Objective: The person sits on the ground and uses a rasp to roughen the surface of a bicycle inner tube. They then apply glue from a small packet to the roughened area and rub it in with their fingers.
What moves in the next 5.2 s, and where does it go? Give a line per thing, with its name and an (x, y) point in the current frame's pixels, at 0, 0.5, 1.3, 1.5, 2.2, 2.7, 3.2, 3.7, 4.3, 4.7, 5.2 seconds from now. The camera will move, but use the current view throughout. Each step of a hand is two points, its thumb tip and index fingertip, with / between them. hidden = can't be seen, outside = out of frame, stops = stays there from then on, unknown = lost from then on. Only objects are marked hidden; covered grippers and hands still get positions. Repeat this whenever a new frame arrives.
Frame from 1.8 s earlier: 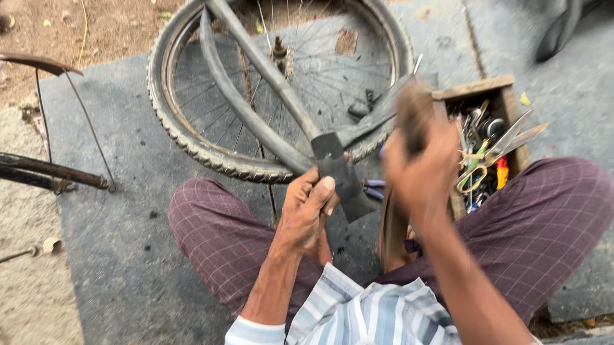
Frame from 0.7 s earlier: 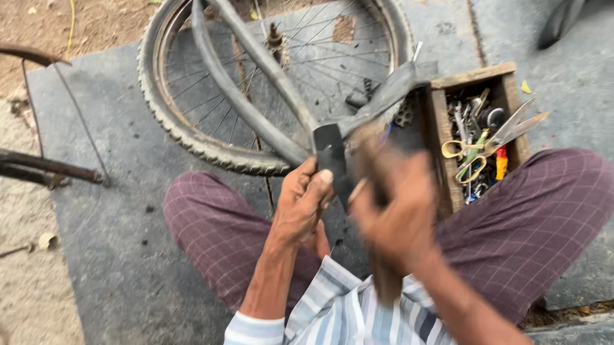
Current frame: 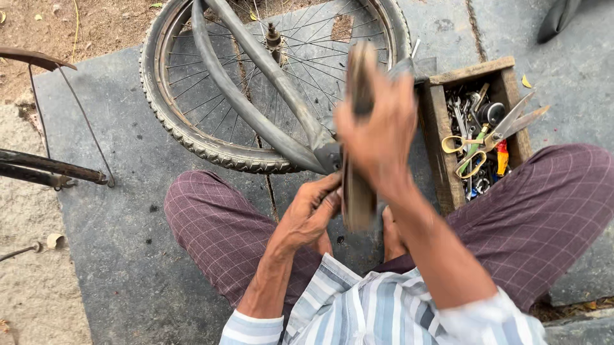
wooden rasp block: (360, 136) (358, 132) (382, 201) (361, 135) (425, 95) (416, 87) (411, 81) (409, 80) (415, 127) (385, 79) (380, 80)
black rubber patch strip: (340, 182) (336, 185) (346, 169) (344, 170) (352, 172) (345, 166) (349, 167) (349, 172) (344, 176) (347, 179) (351, 185)
left hand: (337, 189)/(348, 182) (339, 187)/(352, 172) (336, 179)/(345, 158) (343, 187)/(356, 170) (342, 178)/(350, 152) (338, 176)/(349, 149) (338, 176)/(345, 144) (336, 185)/(341, 151) (328, 186)/(338, 148) (333, 189)/(344, 156) (339, 200)/(349, 158)
right hand: (358, 110)/(376, 75) (358, 107)/(376, 75) (375, 165)/(389, 124) (358, 108)/(375, 79) (415, 58)/(442, 34) (406, 49)/(436, 18) (402, 43)/outside (406, 47)/(431, 21) (400, 91)/(424, 54) (392, 42)/(412, 17) (387, 45)/(414, 19)

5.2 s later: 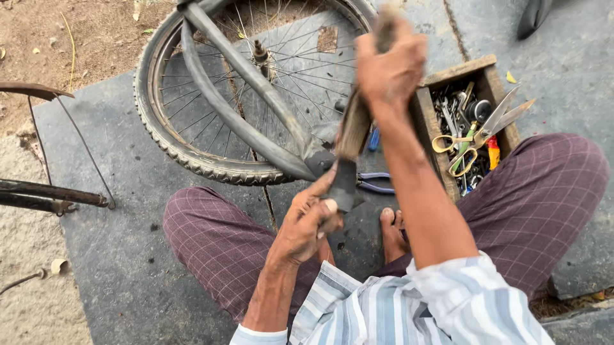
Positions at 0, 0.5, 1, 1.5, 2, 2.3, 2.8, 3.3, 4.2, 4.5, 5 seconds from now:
wooden rasp block: (368, 84) (363, 91) (359, 104) (356, 108) (360, 118) (357, 181) (360, 190) (454, 105) (349, 147) (385, 205) (387, 195)
black rubber patch strip: (344, 189) (341, 195) (344, 199) (341, 199) (337, 176) (318, 163) (336, 214) (336, 186) (331, 194) (340, 177) (338, 175)
left hand: (332, 205)/(342, 162) (325, 205)/(342, 165) (331, 210)/(347, 171) (330, 203)/(346, 171) (334, 198)/(351, 182) (332, 188)/(320, 164) (327, 227)/(343, 234) (328, 206)/(343, 205) (340, 212)/(348, 177) (331, 198)/(339, 162) (325, 193)/(336, 165)
right hand: (373, 50)/(397, 23) (372, 53)/(397, 31) (370, 72)/(388, 44) (364, 77)/(383, 49) (361, 72)/(373, 50) (357, 148)/(366, 101) (358, 208)/(317, 183) (440, 81)/(437, 42) (350, 117)/(361, 85) (378, 160)/(384, 123) (380, 161)/(390, 128)

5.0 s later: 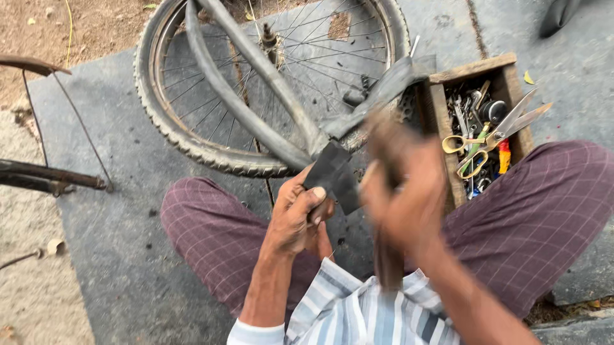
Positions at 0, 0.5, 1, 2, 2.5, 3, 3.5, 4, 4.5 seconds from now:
wooden rasp block: (385, 199) (398, 180) (418, 161) (403, 135) (412, 111) (426, 90) (412, 73) (399, 84) (383, 84)
left hand: (319, 195)/(331, 164) (317, 195)/(332, 164) (323, 200)/(332, 159) (313, 200)/(322, 157) (321, 203)/(328, 156) (322, 201)/(334, 164) (320, 198)/(334, 178) (323, 198)/(335, 175) (322, 198)/(334, 172)
right hand: (378, 162)/(390, 126) (387, 140)/(402, 104) (408, 117)/(418, 86) (393, 95)/(411, 68) (405, 67)/(427, 50) (421, 42)/(446, 18) (421, 30)/(447, 12) (415, 42)/(436, 25) (406, 43)/(428, 30)

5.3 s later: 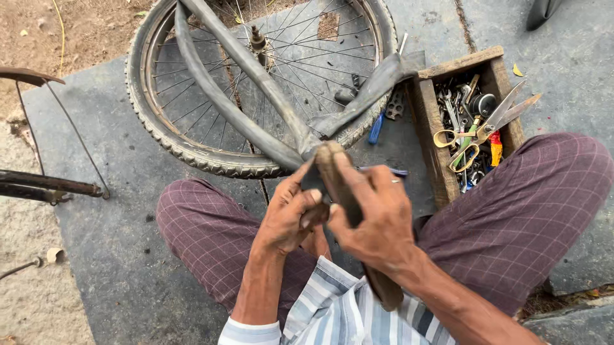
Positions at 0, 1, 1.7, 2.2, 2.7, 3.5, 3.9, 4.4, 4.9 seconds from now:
wooden rasp block: (357, 222) (377, 197) (347, 181) (347, 200) (353, 225) (386, 100) (360, 195) (342, 201) (348, 219)
black rubber patch strip: (315, 179) (326, 178) (322, 196) (314, 195) (318, 190) (323, 182) (333, 196) (312, 187) (315, 181)
left hand: (320, 194)/(329, 155) (317, 202)/(322, 153) (328, 204)/(341, 192) (330, 206)/(342, 182) (324, 210)/(332, 162) (326, 198)/(336, 184) (329, 213)/(348, 202) (317, 200)/(332, 189) (321, 199)/(332, 174)
right hand: (351, 184)/(356, 138) (369, 154)/(381, 109) (337, 155)/(350, 104) (337, 176)/(341, 129) (343, 189)/(349, 138) (378, 47)/(399, 27) (352, 178)/(342, 125) (342, 177)/(349, 129) (346, 189)/(351, 139)

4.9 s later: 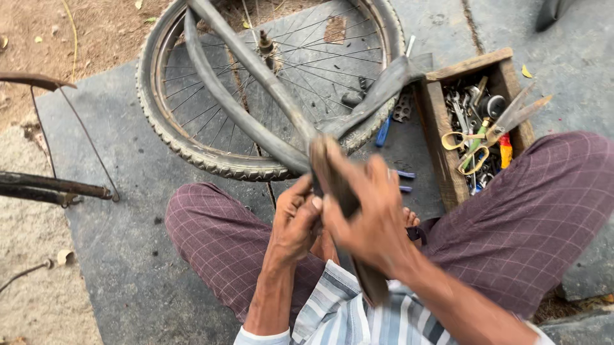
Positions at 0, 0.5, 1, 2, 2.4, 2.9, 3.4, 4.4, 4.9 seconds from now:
wooden rasp block: (348, 218) (349, 232) (353, 236) (369, 208) (395, 119) (409, 104) (405, 94) (388, 84) (375, 97)
black rubber patch strip: (316, 182) (314, 171) (315, 178) (322, 176) (324, 184) (329, 179) (332, 184) (343, 188) (340, 190)
left hand: (322, 199)/(332, 176) (316, 196)/(330, 176) (313, 201)/(325, 172) (313, 199)/(324, 176) (314, 199)/(323, 163) (314, 199)/(326, 174) (323, 202)/(330, 166) (335, 203)/(345, 161) (330, 204)/(345, 180)
right hand: (346, 189)/(351, 141) (352, 192)/(360, 145) (352, 188)/(359, 142) (366, 159)/(375, 118) (389, 75)/(394, 63) (411, 63)/(424, 50) (413, 51)/(433, 35) (401, 37)/(424, 18) (390, 58)/(411, 38)

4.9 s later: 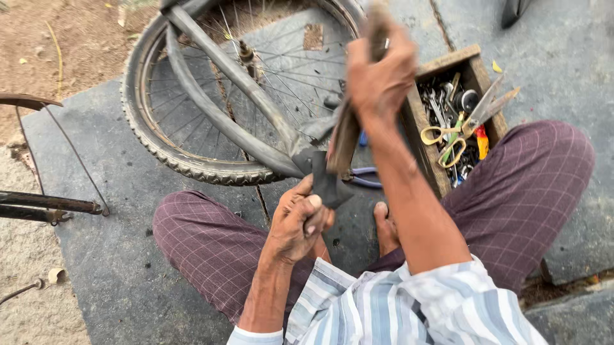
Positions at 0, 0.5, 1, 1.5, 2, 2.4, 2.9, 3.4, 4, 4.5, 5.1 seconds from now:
wooden rasp block: (358, 91) (340, 104) (340, 113) (341, 141) (345, 178) (353, 195) (354, 232) (358, 228) (341, 202) (352, 216) (338, 175)
black rubber patch strip: (327, 184) (321, 189) (316, 181) (325, 176) (319, 191) (334, 215) (313, 158) (308, 170) hidden hidden hidden
left hand: (317, 197)/(332, 173) (314, 206)/(327, 169) (317, 207)/(334, 187) (325, 190)/(336, 187) (334, 209)/(334, 194) (327, 216)/(342, 229) (311, 191)/(322, 170) (316, 186)/(327, 167) (323, 194)/(335, 184) (320, 193)/(331, 167) (323, 200)/(337, 186)
right hand: (370, 51)/(390, 31) (351, 69)/(363, 48) (348, 82)/(360, 55) (337, 104)/(348, 67) (339, 186)/(317, 138) (354, 210)/(309, 188) (350, 192)/(340, 143) (351, 185)/(350, 137) (328, 180)/(328, 132) (335, 186)/(336, 135) (330, 148)/(339, 101)

